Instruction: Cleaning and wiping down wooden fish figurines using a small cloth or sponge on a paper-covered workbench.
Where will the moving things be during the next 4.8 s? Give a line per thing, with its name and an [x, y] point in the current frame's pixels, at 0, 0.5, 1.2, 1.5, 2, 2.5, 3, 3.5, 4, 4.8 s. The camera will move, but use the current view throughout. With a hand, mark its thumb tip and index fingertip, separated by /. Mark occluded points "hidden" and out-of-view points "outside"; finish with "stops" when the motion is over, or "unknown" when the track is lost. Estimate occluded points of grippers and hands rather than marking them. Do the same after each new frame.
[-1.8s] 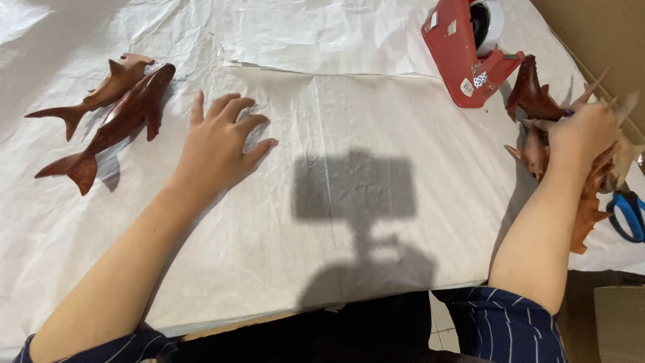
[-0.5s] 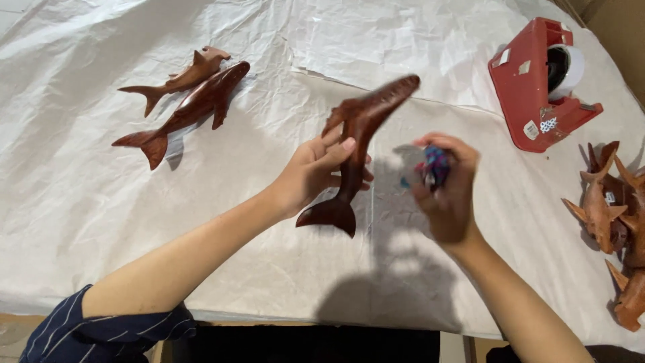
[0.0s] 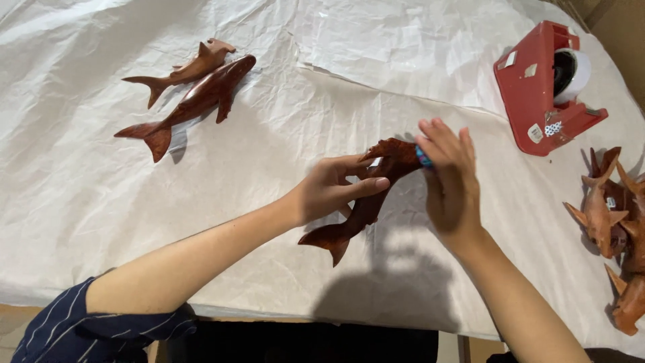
dark wooden whale figurine: [378, 182] [373, 183] [369, 178] [373, 167] [384, 170] [389, 191] [372, 184] [389, 174] [388, 177] [372, 135]
small blue and pink patterned cloth: [423, 156] [425, 162] [434, 165] [439, 154] [457, 148] [410, 176] [377, 196] [415, 147] [410, 148] [371, 179]
left hand: [384, 183]/[388, 165] [382, 189]/[387, 168] [375, 174]/[382, 161] [372, 158]/[381, 154] [387, 174]/[394, 158] [383, 204]/[396, 185] [372, 169]/[363, 188] [383, 178]/[388, 150] [385, 183]/[385, 150] [350, 132]/[358, 116]
right hand: [422, 164]/[417, 135] [430, 165]/[418, 136] [426, 150]/[422, 170] [429, 162]/[424, 156] [454, 173]/[464, 113] [425, 189]/[404, 143] [372, 231]/[383, 170] [424, 150]/[420, 142] [419, 156]/[409, 145] [381, 190]/[369, 175]

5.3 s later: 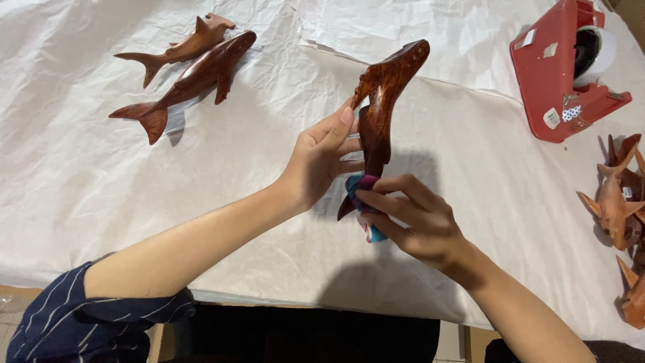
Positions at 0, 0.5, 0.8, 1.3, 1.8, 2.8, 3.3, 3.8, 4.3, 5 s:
dark wooden whale figurine: [377, 116] [363, 109] [356, 102] [335, 100] [354, 109] [343, 110] [336, 90] [352, 99] [352, 93] [388, 130]
small blue and pink patterned cloth: [363, 197] [372, 179] [374, 177] [350, 202] [374, 158] [378, 169] [391, 172] [377, 175] [414, 158] [387, 179]
left hand: [349, 110]/[362, 96] [374, 141]/[355, 94] [371, 137]/[344, 91] [348, 112]/[323, 86] [372, 129]/[354, 94] [353, 122]/[348, 107] [335, 92]/[346, 92] [357, 115]/[356, 100] [345, 101]/[339, 79] [378, 145]/[378, 113]
right hand: [364, 199]/[356, 202] [372, 189]/[364, 173] [368, 197]/[362, 186] [361, 212]/[350, 207] [379, 190]/[382, 153] [389, 173]/[374, 170] [395, 181]/[391, 167] [381, 184]/[378, 167] [429, 164]/[424, 145] [401, 177]/[383, 177]

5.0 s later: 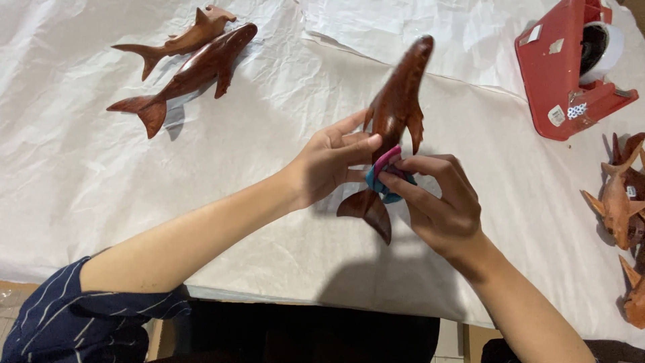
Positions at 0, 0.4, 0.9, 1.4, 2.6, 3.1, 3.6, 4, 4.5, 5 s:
dark wooden whale figurine: [390, 126] [397, 147] [403, 166] [406, 169] [378, 141] [395, 144] [385, 137] [389, 137] [390, 139] [399, 148]
small blue and pink patterned cloth: [388, 175] [406, 162] [449, 133] [484, 117] [399, 170] [416, 150] [411, 150] [402, 162] [411, 149] [428, 161]
left hand: [380, 140]/[379, 109] [392, 162]/[389, 122] [391, 182]/[396, 149] [390, 180]/[407, 150] [371, 137]/[371, 110] [388, 161]/[382, 107] [379, 143]/[389, 106] [376, 152]/[382, 107] [373, 153]/[386, 118] [382, 161]/[391, 115]
right hand: [403, 173]/[384, 174] [410, 159]/[395, 154] [460, 132]/[452, 120] [490, 120]/[501, 99] [411, 169]/[387, 168] [433, 152]/[415, 140] [422, 147]/[427, 135] [409, 158]/[402, 152] [421, 155]/[405, 142] [424, 166]/[440, 158]

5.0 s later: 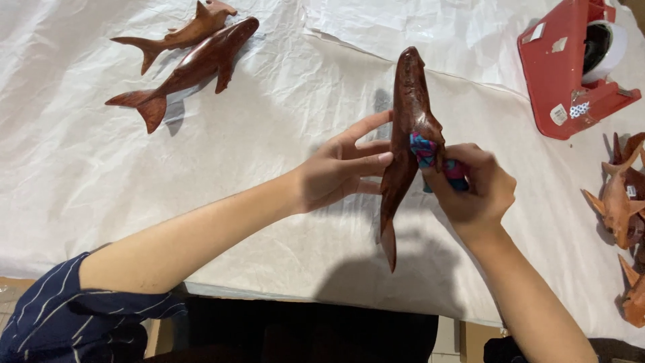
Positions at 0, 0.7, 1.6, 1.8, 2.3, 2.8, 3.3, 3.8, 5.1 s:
dark wooden whale figurine: [405, 146] [394, 134] [370, 114] [375, 129] [380, 130] [377, 139] [369, 130] [378, 134] [409, 194]
small blue and pink patterned cloth: [433, 159] [415, 162] [367, 190] [379, 179] [363, 187] [380, 183] [370, 192] [378, 176] [466, 124]
left hand: [388, 159]/[397, 112] [380, 147]/[385, 103] [357, 120]/[363, 93] [361, 136]/[374, 108] [371, 145]/[371, 108] [369, 133]/[387, 117] [360, 124]/[374, 112] [368, 130]/[382, 115] [395, 187]/[430, 173]
right hand: [429, 164]/[446, 156] [414, 166]/[420, 156] [381, 195]/[366, 184] [382, 176]/[376, 164] [375, 182]/[365, 175] [381, 180]/[381, 177] [379, 194]/[361, 196] [396, 179]/[393, 167] [480, 122]/[472, 107]

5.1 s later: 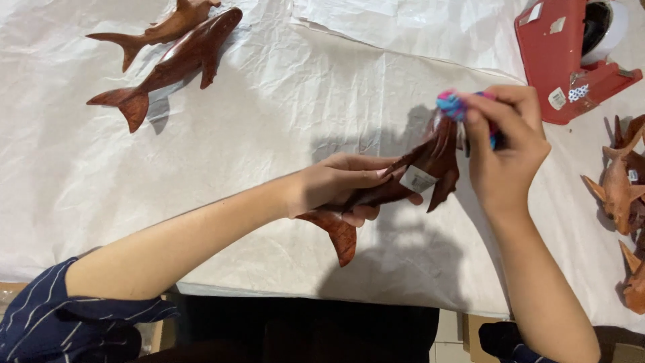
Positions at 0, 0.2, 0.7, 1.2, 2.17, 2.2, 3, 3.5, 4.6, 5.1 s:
dark wooden whale figurine: [401, 184] [400, 185] [401, 202] [397, 201] [394, 159] [394, 159] [384, 166] [377, 170] [381, 167] [375, 165]
small blue and pink patterned cloth: [459, 109] [456, 113] [453, 125] [458, 132] [452, 118] [455, 113] [434, 109] [408, 147] [409, 113] [415, 136]
left hand: [385, 177]/[422, 161] [383, 178]/[419, 175] [384, 199]/[424, 185] [380, 198]/[418, 190] [380, 160]/[400, 136] [380, 160]/[399, 137] [390, 164]/[383, 181] [383, 157]/[374, 177] [388, 178]/[394, 130] [380, 139]/[389, 131]
right hand: [473, 106]/[464, 92] [486, 119]/[466, 95] [470, 106]/[450, 118] [486, 133]/[466, 133] [451, 126]/[459, 87] [448, 124]/[464, 85] [430, 126]/[433, 113] [421, 147]/[409, 151] [407, 139]/[402, 119] [402, 138]/[398, 146]

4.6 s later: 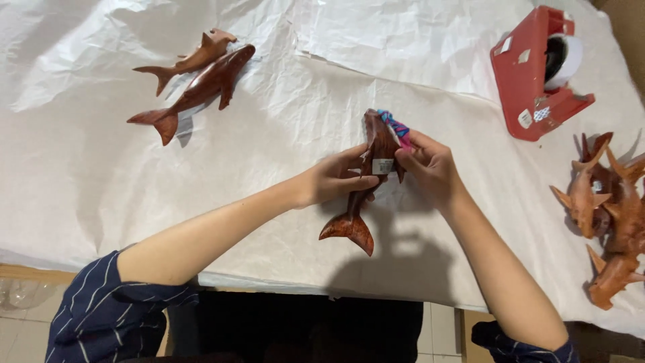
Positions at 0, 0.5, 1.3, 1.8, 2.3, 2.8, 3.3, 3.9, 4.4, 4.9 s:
dark wooden whale figurine: [372, 173] [366, 171] [368, 173] [362, 159] [354, 158] [357, 158] [357, 145] [364, 94] [352, 111] [350, 118]
small blue and pink patterned cloth: [396, 129] [401, 148] [386, 183] [381, 174] [379, 179] [383, 175] [410, 107] [403, 90] [404, 75] [387, 80]
left hand: [377, 182]/[383, 142] [369, 149]/[378, 144] [369, 161]/[369, 146] [364, 140]/[359, 131] [360, 144]/[350, 128] [358, 143]/[349, 130] [368, 124]/[366, 121] [385, 72]/[379, 67] [333, 65]/[385, 59] [335, 62]/[391, 78]
right hand: [395, 150]/[391, 134] [390, 149]/[388, 157] [393, 158]/[391, 176] [384, 153]/[379, 156] [381, 164]/[380, 173] [375, 161]/[382, 171] [412, 101]/[414, 76] [398, 77]/[394, 69] [412, 87]/[418, 66] [386, 92]/[381, 74]

